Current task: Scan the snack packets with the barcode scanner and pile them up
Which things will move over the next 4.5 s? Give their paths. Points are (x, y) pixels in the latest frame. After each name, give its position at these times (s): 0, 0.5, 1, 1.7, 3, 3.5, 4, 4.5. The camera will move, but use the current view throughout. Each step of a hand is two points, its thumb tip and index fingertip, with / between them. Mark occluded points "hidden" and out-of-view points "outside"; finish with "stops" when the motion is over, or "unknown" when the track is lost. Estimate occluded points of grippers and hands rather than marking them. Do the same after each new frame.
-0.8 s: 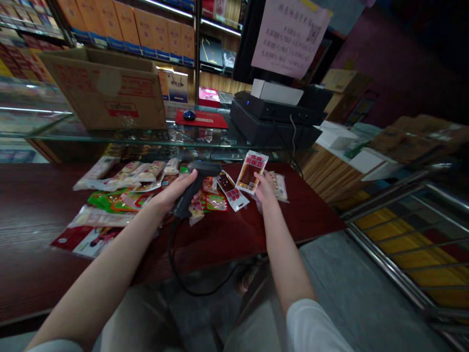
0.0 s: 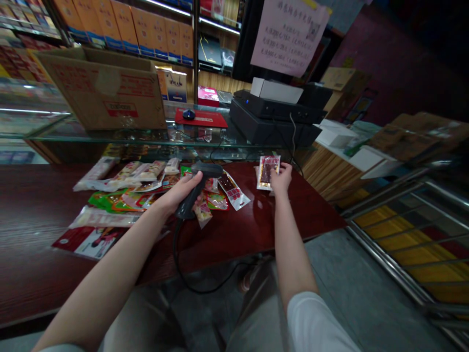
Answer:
black barcode scanner: (196, 186) (181, 178) (185, 181) (184, 179) (177, 179) (191, 186) (196, 189) (175, 177)
white packet of dark snack: (268, 172) (277, 182) (277, 182) hidden hidden hidden hidden hidden
white packet of dark snack: (232, 190) (224, 186) (241, 177) (267, 172) (270, 187) stops
small white snack bar: hidden hidden (213, 177) (213, 177) (234, 174) (238, 168) (235, 168) (276, 176)
left hand: (206, 171)/(209, 187) (187, 158)/(195, 171) (194, 166)/(202, 182) (191, 162)/(200, 178) (183, 159)/(193, 172) (200, 174)/(204, 190) (206, 177)/(206, 192) (182, 158)/(191, 170)
right hand: (272, 171)/(278, 164) (228, 189)/(236, 180) (246, 182)/(250, 175) (266, 177)/(272, 169) (239, 177)/(239, 172) (240, 169)/(242, 166) (238, 170)/(240, 164) (282, 176)/(282, 175)

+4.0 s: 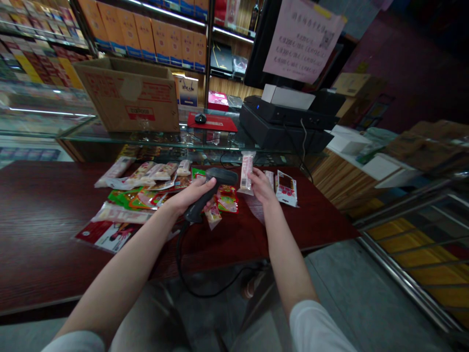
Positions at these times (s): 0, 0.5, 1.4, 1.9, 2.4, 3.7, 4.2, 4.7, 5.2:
black barcode scanner: (208, 191) (188, 178) (188, 178) (186, 179) (192, 180) (203, 187) (196, 184) (194, 183) (192, 181)
small white snack bar: (247, 172) (287, 181) (309, 200) stops
red and green snack packet: (217, 180) (217, 180) (217, 180) (218, 184) hidden (246, 164) (285, 179) (285, 184) (285, 184)
red and green snack packet: (228, 203) (228, 203) (228, 203) (228, 203) (228, 203) (228, 203) (228, 203) (228, 202) (247, 176)
left hand: (219, 179)/(217, 194) (196, 160)/(203, 173) (193, 159)/(204, 173) (194, 159)/(202, 172) (200, 164)/(206, 177) (215, 174)/(213, 186) (207, 168)/(210, 182) (204, 166)/(206, 181) (201, 164)/(205, 177)
right hand: (248, 173)/(249, 168) (291, 182)/(291, 181) (227, 182)/(232, 181) (224, 187)/(230, 185) unknown

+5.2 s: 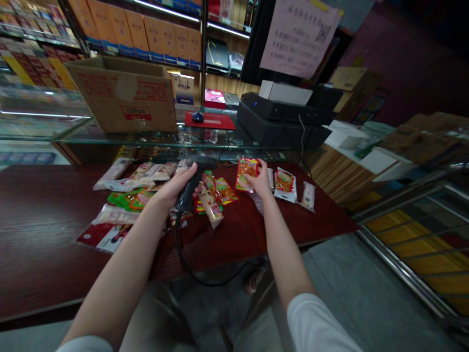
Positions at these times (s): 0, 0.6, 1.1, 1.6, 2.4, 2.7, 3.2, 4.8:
black barcode scanner: (192, 180) (201, 184) (190, 177) (182, 179) (184, 178) (191, 181) (204, 186) (176, 177)
red and green snack packet: (247, 174) (234, 173) (262, 170) (266, 177) stops
red and green snack packet: (225, 191) (225, 191) (225, 191) (225, 191) (251, 178) (254, 171) (245, 165) (290, 184)
left hand: (200, 163)/(205, 176) (209, 170)/(212, 184) (195, 159)/(203, 172) (190, 161)/(195, 172) (193, 162)/(197, 174) (203, 166)/(203, 180) (213, 173)/(216, 184) (184, 159)/(191, 168)
right hand: (245, 175)/(253, 162) (232, 178)/(235, 174) (260, 171)/(271, 156) (234, 184)/(238, 174) (248, 179)/(249, 176) (256, 169)/(254, 168) (249, 165)/(246, 159) (214, 187)/(218, 183)

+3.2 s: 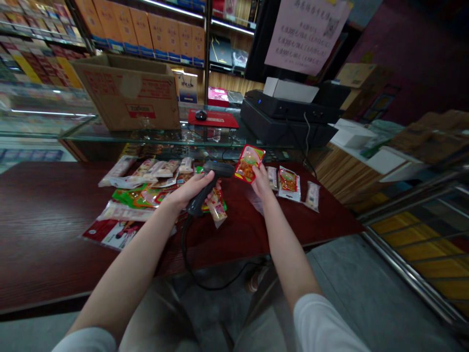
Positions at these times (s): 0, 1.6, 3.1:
black barcode scanner: (207, 184) (179, 175) (203, 182)
red and green snack packet: (249, 163) (294, 183) (294, 183)
red and green snack packet: (210, 178) (210, 178) (247, 166)
long beige nougat bar packet: (216, 208) (216, 205) (230, 204)
left hand: (217, 171)/(219, 182) (187, 157)/(194, 166) (213, 168)/(214, 181)
right hand: (253, 164)/(250, 158) (216, 186)/(221, 182) (250, 162)/(251, 158)

